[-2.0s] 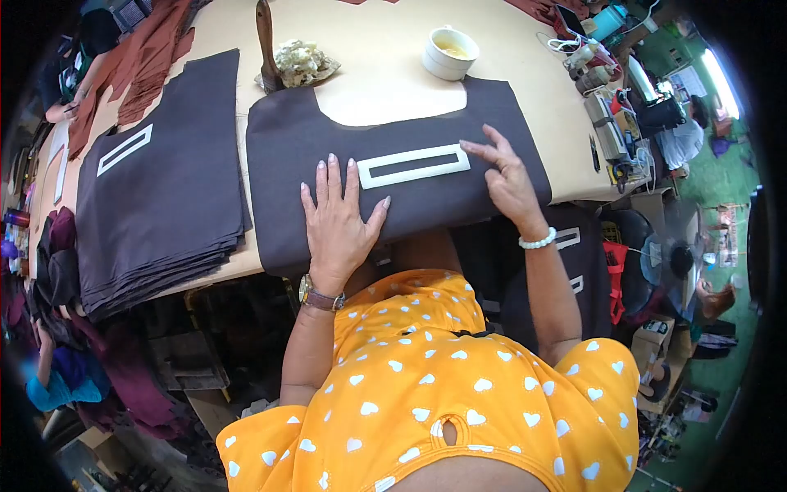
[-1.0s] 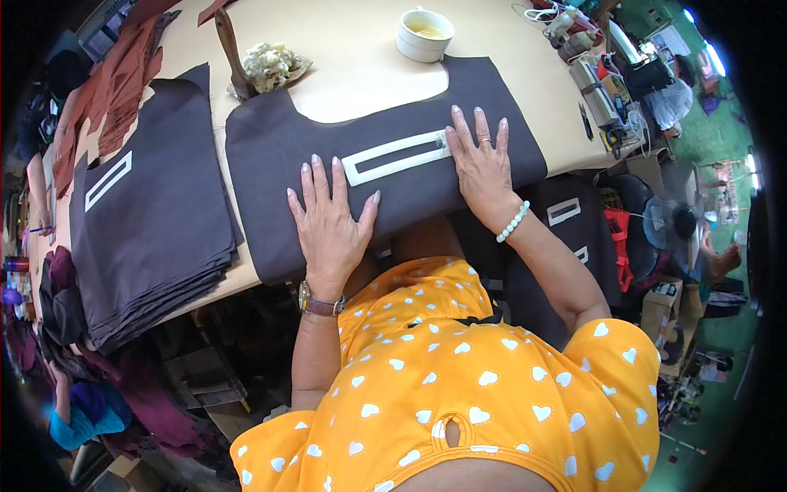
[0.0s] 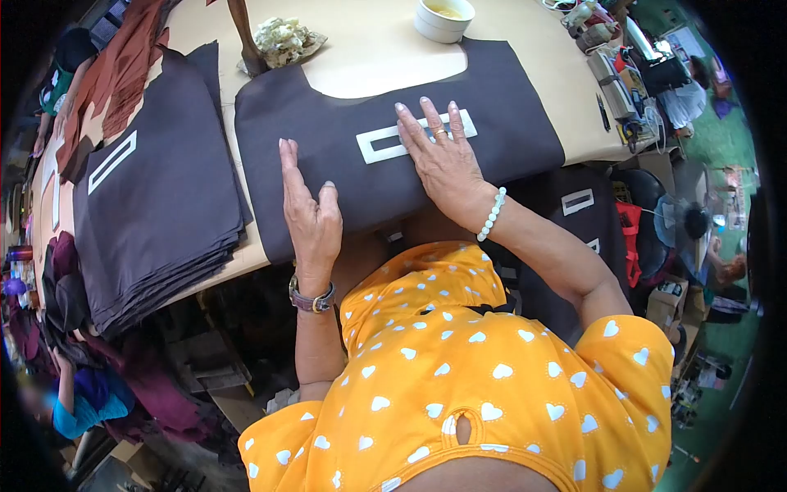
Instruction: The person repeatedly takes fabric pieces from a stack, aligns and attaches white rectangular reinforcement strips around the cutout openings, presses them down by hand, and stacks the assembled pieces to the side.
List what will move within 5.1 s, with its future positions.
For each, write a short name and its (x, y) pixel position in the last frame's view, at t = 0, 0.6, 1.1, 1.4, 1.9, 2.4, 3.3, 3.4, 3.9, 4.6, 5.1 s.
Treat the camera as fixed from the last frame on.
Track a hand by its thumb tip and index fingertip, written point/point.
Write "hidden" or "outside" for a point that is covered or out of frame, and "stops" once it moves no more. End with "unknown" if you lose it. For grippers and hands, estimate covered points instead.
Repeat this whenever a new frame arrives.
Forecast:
left hand: (323, 187)/(281, 142) (362, 187)/(330, 147) (371, 191)/(338, 153) (371, 190)/(338, 152) (374, 197)/(341, 152) (374, 197)/(345, 153) (375, 198)/(343, 152) (376, 197)/(342, 153) (293, 59)/(239, 45) (285, 69)/(234, 56) (288, 68)/(234, 55)
right hand: (420, 160)/(404, 121) (386, 167)/(357, 136) (467, 155)/(448, 120) (456, 163)/(442, 124) (384, 186)/(369, 153) (441, 150)/(429, 119) (411, 178)/(377, 168) (434, 158)/(391, 153) (290, 53)/(255, 23) (307, 66)/(265, 49) (307, 66)/(285, 44)

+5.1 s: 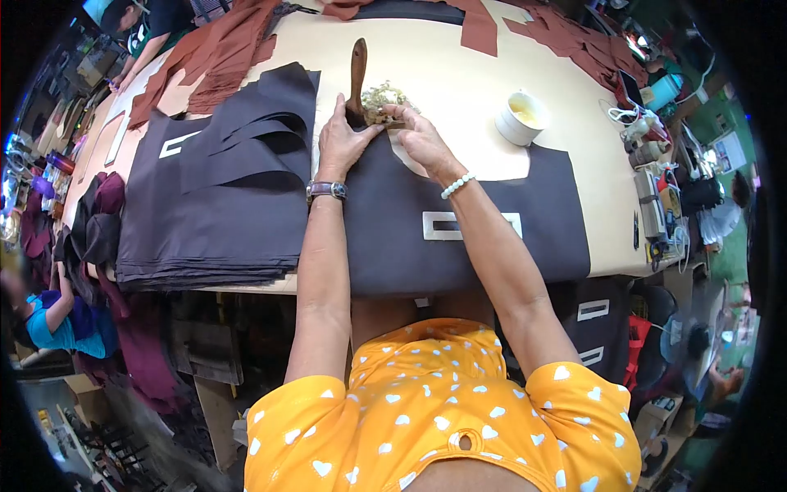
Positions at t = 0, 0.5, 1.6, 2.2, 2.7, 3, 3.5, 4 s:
left hand: (382, 129)/(338, 96) (381, 128)/(338, 96) (384, 126)/(338, 94) (379, 127)/(323, 93) (380, 125)/(325, 97) (379, 127)/(325, 96) (378, 127)/(329, 95) (378, 124)/(316, 90)
right hand: (400, 137)/(386, 107) (428, 121)/(420, 81) (402, 117)/(351, 89) (376, 131)/(362, 101) (405, 142)/(393, 119) (385, 132)/(368, 134) (401, 103)/(377, 110) (485, 154)/(468, 106)

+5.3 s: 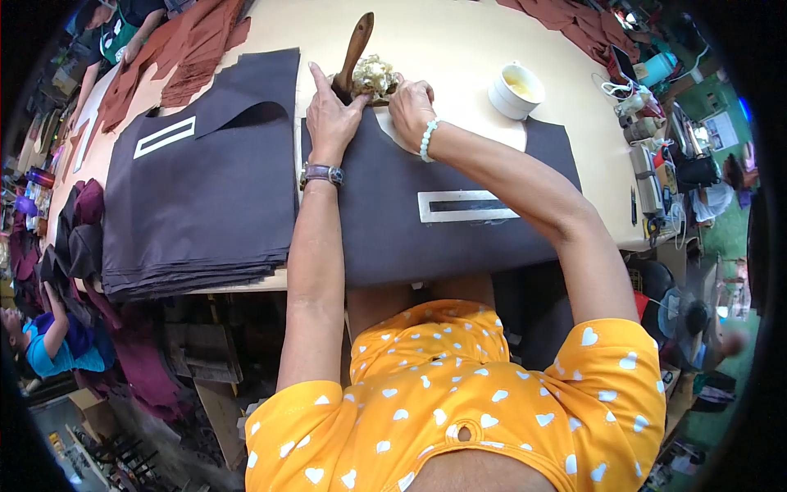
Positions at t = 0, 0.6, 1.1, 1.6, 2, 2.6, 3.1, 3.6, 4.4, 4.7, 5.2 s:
dark fabric panel with white rectangular frame: (465, 209) (465, 209) (465, 209) (471, 218) (470, 227) (571, 399) (580, 416) (579, 379) (590, 380) stops
left hand: (368, 98)/(308, 66) (370, 98)/(299, 67) (334, 84)/(268, 56) (323, 186)/(313, 184) (296, 190)/(285, 146) (557, 364)/(578, 356) (533, 414)/(548, 386) (525, 388)/(530, 355) (541, 308)/(543, 273) (308, 198)/(285, 178) (284, 164)/(271, 161)
right hand: (405, 105)/(396, 75) (435, 124)/(391, 99) (556, 183)/(586, 164) (571, 187)/(594, 178) (573, 184)/(594, 169) (610, 422)/(623, 411) (633, 400)/(651, 393) (625, 344)/(639, 337) (616, 246)/(631, 236) (453, 236)/(460, 202) (429, 241)/(431, 209)

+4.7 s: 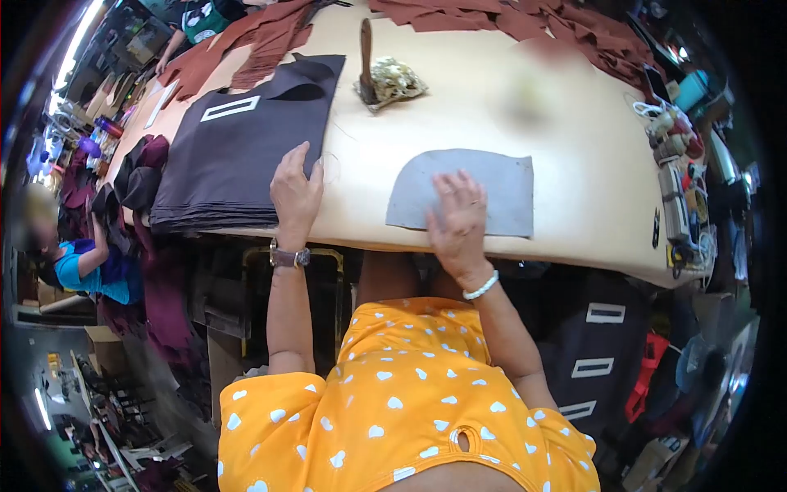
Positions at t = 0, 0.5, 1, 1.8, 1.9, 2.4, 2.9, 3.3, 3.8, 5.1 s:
dark fabric panel with white rectangular frame: (235, 129) (232, 126) (242, 123) (398, 188) (422, 191) (468, 194) stops
left hand: (321, 160)/(307, 144) (314, 138)/(305, 136) (288, 125)/(295, 132) (504, 309)/(511, 284) (484, 273)/(489, 245) (425, 215)/(421, 183) stops
right hand: (435, 209)/(441, 176) (416, 212)/(419, 182) (415, 213)/(421, 179) (524, 176)/(547, 150) (541, 180)/(563, 152) (578, 157)/(597, 131) (494, 93)/(523, 97) (504, 71)/(529, 93) (544, 133)/(525, 132) (513, 218)/(510, 184)

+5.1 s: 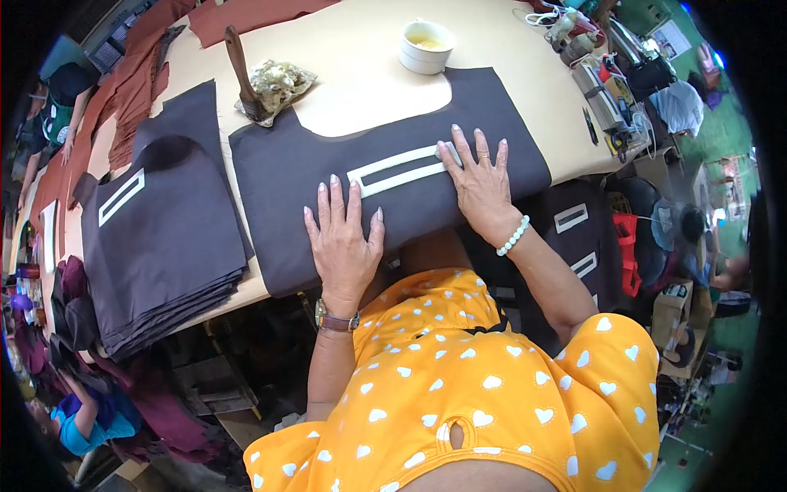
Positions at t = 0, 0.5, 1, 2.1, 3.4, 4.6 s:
left hand: (374, 215)/(354, 184) (375, 214)/(354, 183) (347, 227)/(297, 187) unknown
right hand: (460, 176)/(444, 143) (449, 180)/(436, 145) (402, 189)/(382, 156) (468, 183)/(459, 151) (434, 194)/(419, 160) (516, 129)/(535, 110)

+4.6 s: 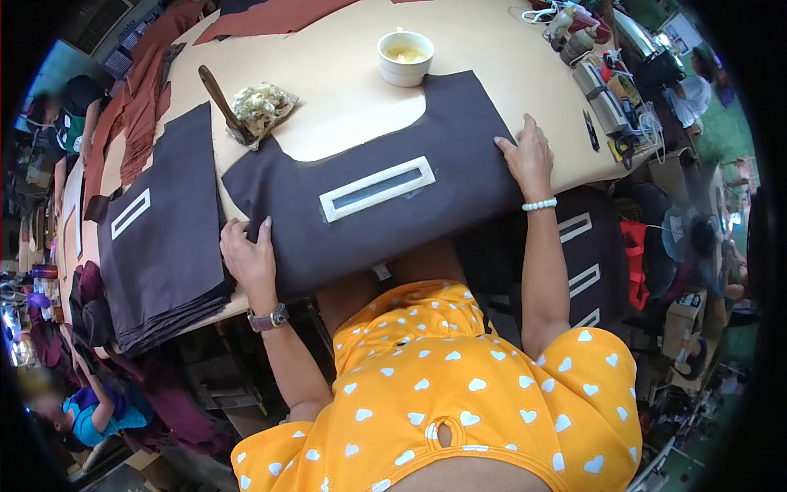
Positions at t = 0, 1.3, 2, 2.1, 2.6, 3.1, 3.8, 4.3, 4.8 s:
dark fabric panel with white rectangular frame: (379, 194) (564, 338) (570, 244) (571, 239) stops
dark fabric panel with white rectangular frame: (150, 225) (150, 225) (150, 225) (150, 225) (150, 225) (150, 225) (178, 228) (320, 205) (370, 190)
left hand: (266, 222)/(243, 222) (519, 313)/(532, 294) (506, 253)/(512, 217) (506, 250)/(510, 214) (503, 269)/(497, 237) (278, 226)/(268, 208) (286, 240)/(284, 208) (453, 275)/(444, 232) (344, 231)/(319, 197)
right hand: (502, 140)/(524, 117) (635, 348)/(649, 338) (636, 217)/(647, 208) (634, 208)/(646, 199) (633, 191)/(648, 198) (452, 160)/(480, 119) (388, 194)/(406, 138) (439, 141)/(455, 100) (491, 118)/(500, 79)

